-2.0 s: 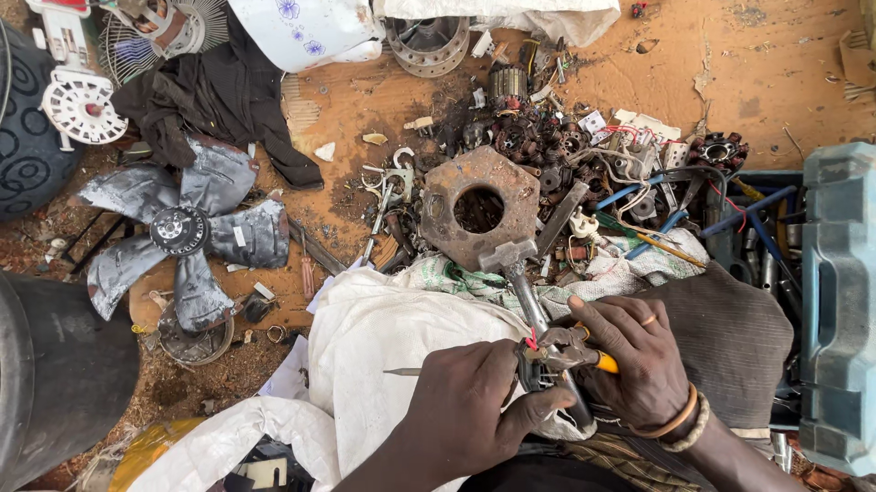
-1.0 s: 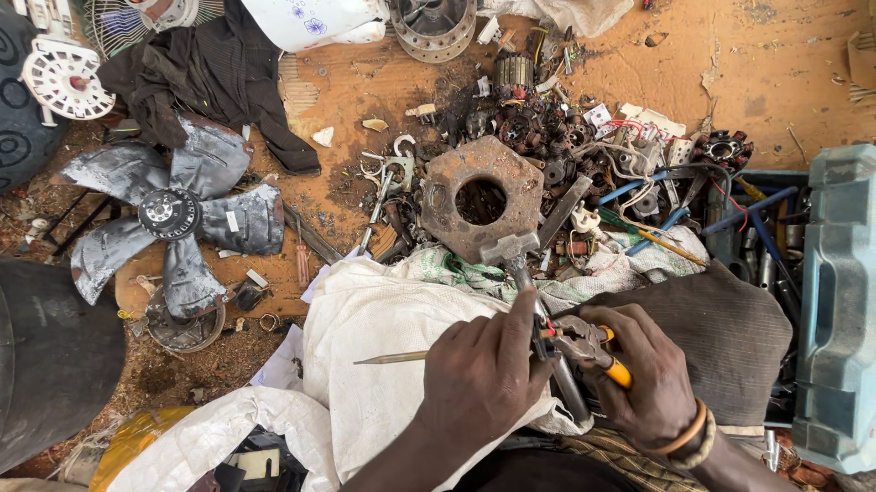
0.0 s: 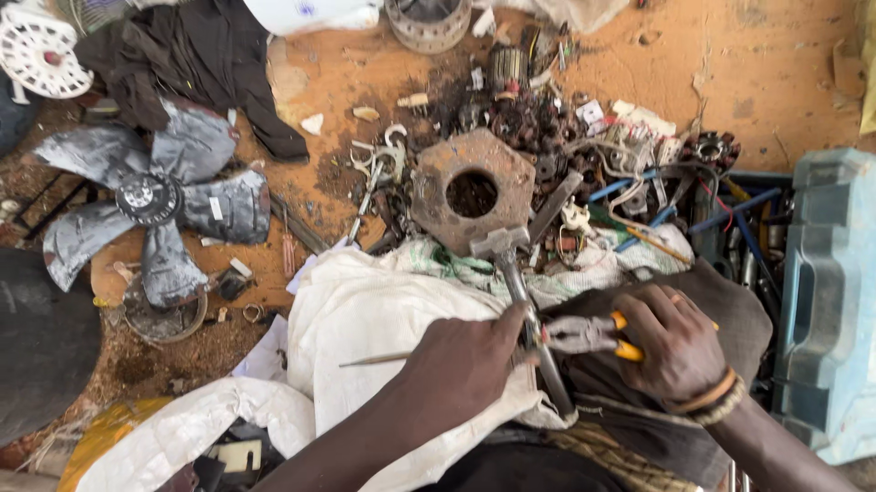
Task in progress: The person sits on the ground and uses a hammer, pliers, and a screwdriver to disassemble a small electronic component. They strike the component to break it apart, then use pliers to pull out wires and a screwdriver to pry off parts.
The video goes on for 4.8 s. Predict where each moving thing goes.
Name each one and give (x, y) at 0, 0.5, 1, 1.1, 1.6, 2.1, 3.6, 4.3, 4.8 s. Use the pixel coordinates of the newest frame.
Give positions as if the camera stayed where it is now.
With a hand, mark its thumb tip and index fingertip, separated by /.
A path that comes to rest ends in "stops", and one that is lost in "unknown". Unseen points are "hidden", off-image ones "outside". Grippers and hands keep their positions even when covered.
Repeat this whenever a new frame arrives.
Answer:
yellow-handled pliers: (597, 336) (564, 316) (539, 298) (545, 306) (542, 333) (555, 350) (685, 336) (601, 295) (557, 340)
small black electronic component with red wire: (534, 333) (510, 302) (494, 272) (492, 279) (494, 301) (562, 275) (714, 253) (614, 207) (528, 272)
thin pointed metal rod: (376, 359) (394, 375) (386, 351) (362, 341) (351, 322) hidden (311, 239) stops
left hand: (530, 360)/(516, 300) (484, 337)/(476, 274) (502, 297)/(471, 249) (504, 308)/(474, 267) (505, 338)/(469, 315) (444, 290)/(448, 298) (485, 402)/(487, 396) (170, 487)/(167, 479) (525, 315)/(517, 264)
right hand: (624, 349)/(620, 303) (579, 338)/(589, 302) (547, 316)/(554, 299) (554, 323)/(562, 310) (540, 354)/(540, 348) (555, 363)/(529, 372) (676, 329)/(646, 333) (600, 292)/(581, 296) (552, 349)/(536, 357)

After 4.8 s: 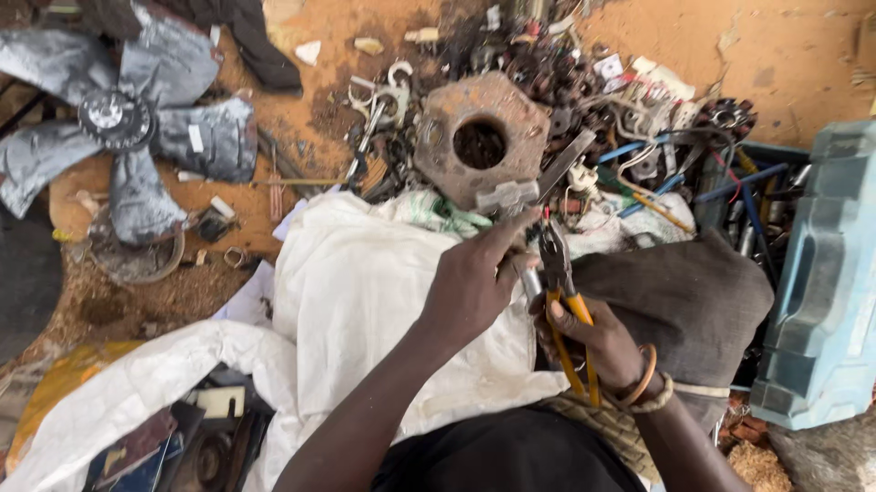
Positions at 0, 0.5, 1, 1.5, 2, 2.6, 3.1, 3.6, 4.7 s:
yellow-handled pliers: (564, 294) (583, 253) (591, 194) stops
small black electronic component with red wire: (539, 224) (477, 187) (423, 168) (433, 161) (432, 159) (420, 168) (384, 204) (378, 224) (370, 213)
steel hammer: (528, 273) (528, 273) (528, 273) (526, 254) (464, 193) (528, 256) (527, 273) stops
light blue plastic toolbox lid: (821, 273) (821, 273) (821, 273) (821, 273) (821, 273) (821, 273) (821, 273) (821, 273) (872, 262)
left hand: (537, 266)/(534, 211) (480, 188)/(485, 175) (425, 172)/(421, 165) (438, 175)/(430, 156) (432, 169)/(426, 153) (433, 171)/(426, 165) (390, 211)/(388, 191) (365, 210)/(370, 203) (354, 218)/(363, 194)
right hand: (554, 305)/(536, 314) (582, 249)/(567, 265) (536, 255)/(558, 239) (519, 235)/(522, 243) (470, 202)/(490, 162) (530, 260)/(526, 253) (674, 177)/(676, 175) (654, 224)/(660, 218) (824, 303)/(845, 274)

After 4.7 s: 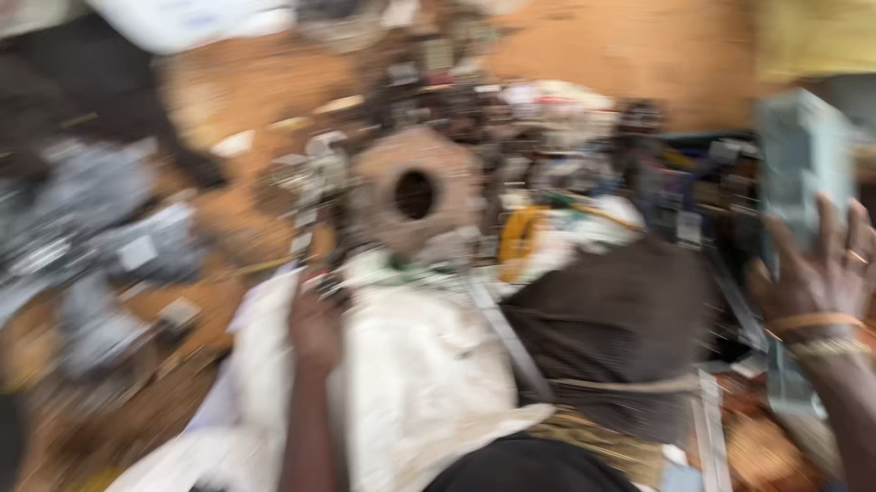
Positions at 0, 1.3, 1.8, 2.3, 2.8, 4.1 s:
small black electronic component with red wire: (326, 284) (373, 263) (395, 264) (400, 239) stops
green-handled screwdriver: hidden hidden (484, 288) (469, 266) (462, 264) (461, 261)
light blue plastic toolbox lid: (808, 225) hidden (755, 330) stops
left hand: (310, 294)/(316, 267) (355, 263)/(372, 247) (403, 268)/(396, 246) (406, 241)/(400, 225) stops
right hand: (779, 270)/(789, 240) (721, 260)/(729, 239) (504, 312)/(507, 285) (483, 282)/(485, 259) (476, 280)/(479, 255) (475, 278)/(474, 253)

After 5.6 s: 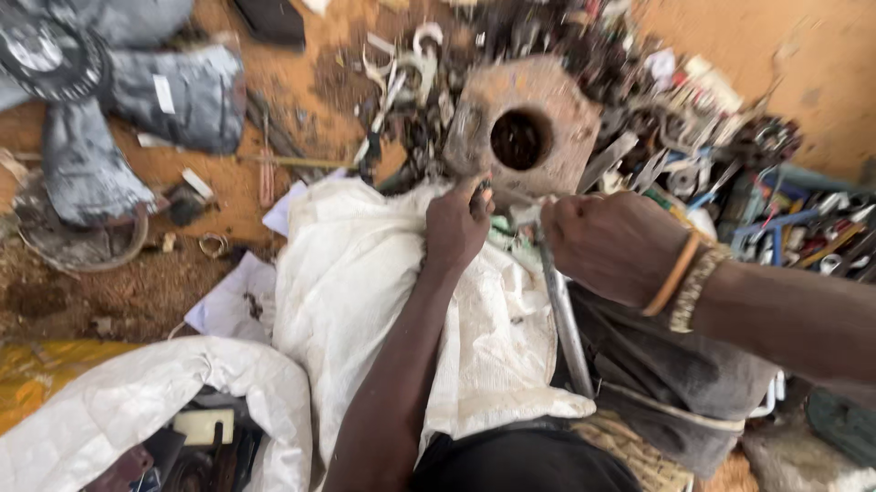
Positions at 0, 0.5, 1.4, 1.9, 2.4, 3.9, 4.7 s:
small black electronic component with red wire: (483, 191) (487, 188) (494, 189) (478, 187) (577, 150) (571, 140) (571, 141)
green-handled screwdriver: (537, 204) (542, 195) (565, 206) (552, 204) (652, 200) (646, 190) (644, 191)
left hand: (487, 193)/(488, 172) (490, 194)/(489, 174) (496, 196)/(493, 175) (476, 189)/(467, 170) (571, 150)/(578, 134) (566, 143)/(558, 134) (569, 141)/(558, 131)
right hand: (572, 242)/(560, 204) (574, 224)/(574, 195) (577, 212)/(584, 212) (567, 213)/(562, 201) (661, 219)/(661, 205) (654, 213)/(652, 195) (655, 213)/(656, 196)

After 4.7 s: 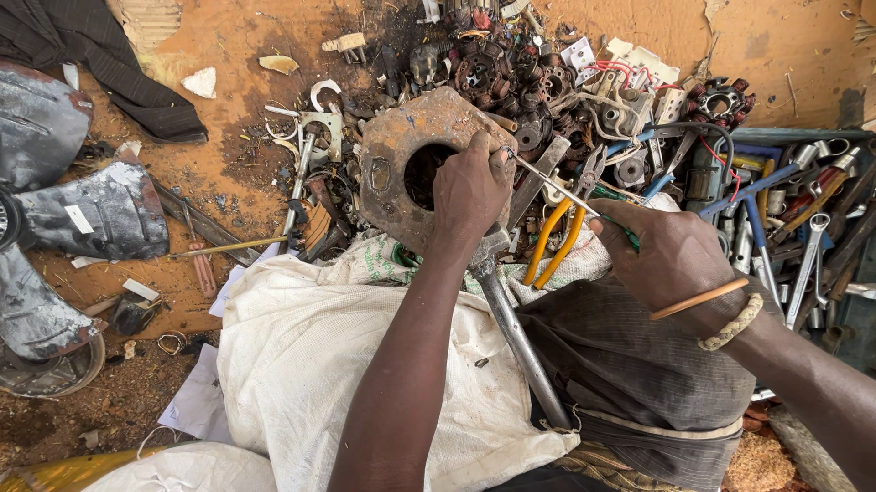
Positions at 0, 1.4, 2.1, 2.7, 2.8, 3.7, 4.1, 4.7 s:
green-handled screwdriver: (580, 202) (575, 201) (574, 199) (571, 189) (567, 191) (583, 175) (580, 180) (585, 166)
left hand: (501, 155)/(489, 147) (493, 166)/(482, 135) (498, 167)/(484, 148) (495, 175)/(482, 146) (495, 173)/(484, 146) (495, 164)/(489, 146) stops
right hand: (594, 226)/(596, 203) (595, 219)/(591, 199) (592, 219)/(599, 215) (599, 221)/(599, 210) (602, 226)/(595, 194) (608, 192)/(617, 195) (597, 196)/(607, 196) (615, 196)/(603, 161)

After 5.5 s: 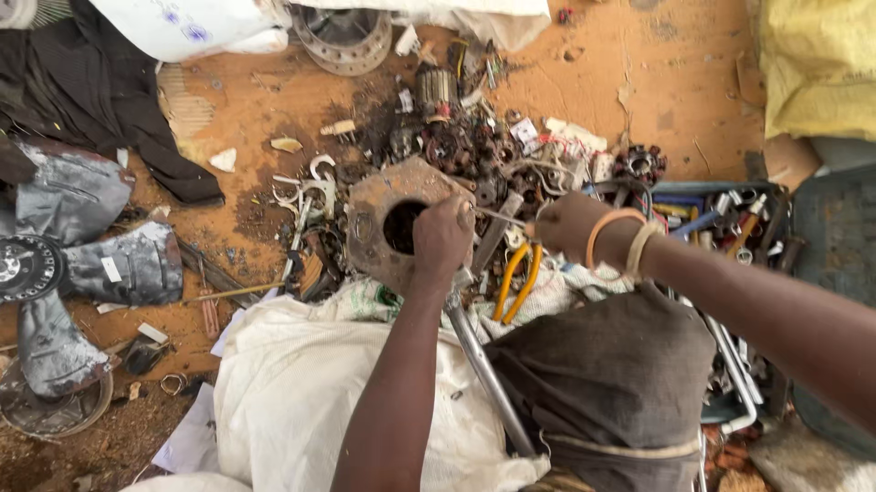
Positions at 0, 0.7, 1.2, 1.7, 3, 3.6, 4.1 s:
small black electronic component with red wire: (467, 208) (468, 206) (470, 206) (469, 205) (472, 206) (519, 246) (526, 279)
green-handled screwdriver: (521, 224) (537, 209) (533, 201) (533, 207) (534, 205) (617, 279) (583, 287)
left hand: (463, 208)/(455, 189) (464, 205)/(455, 190) (464, 206)/(457, 195) (465, 204)/(457, 198) (470, 215)/(469, 193) (508, 246)/(517, 234) (516, 295)/(514, 274)
right hand: (537, 228)/(550, 232) (552, 212)/(563, 191) (558, 205)/(562, 200) (558, 211)/(557, 209) (566, 217)/(555, 201) (567, 278)/(563, 268) (536, 288)/(535, 283)

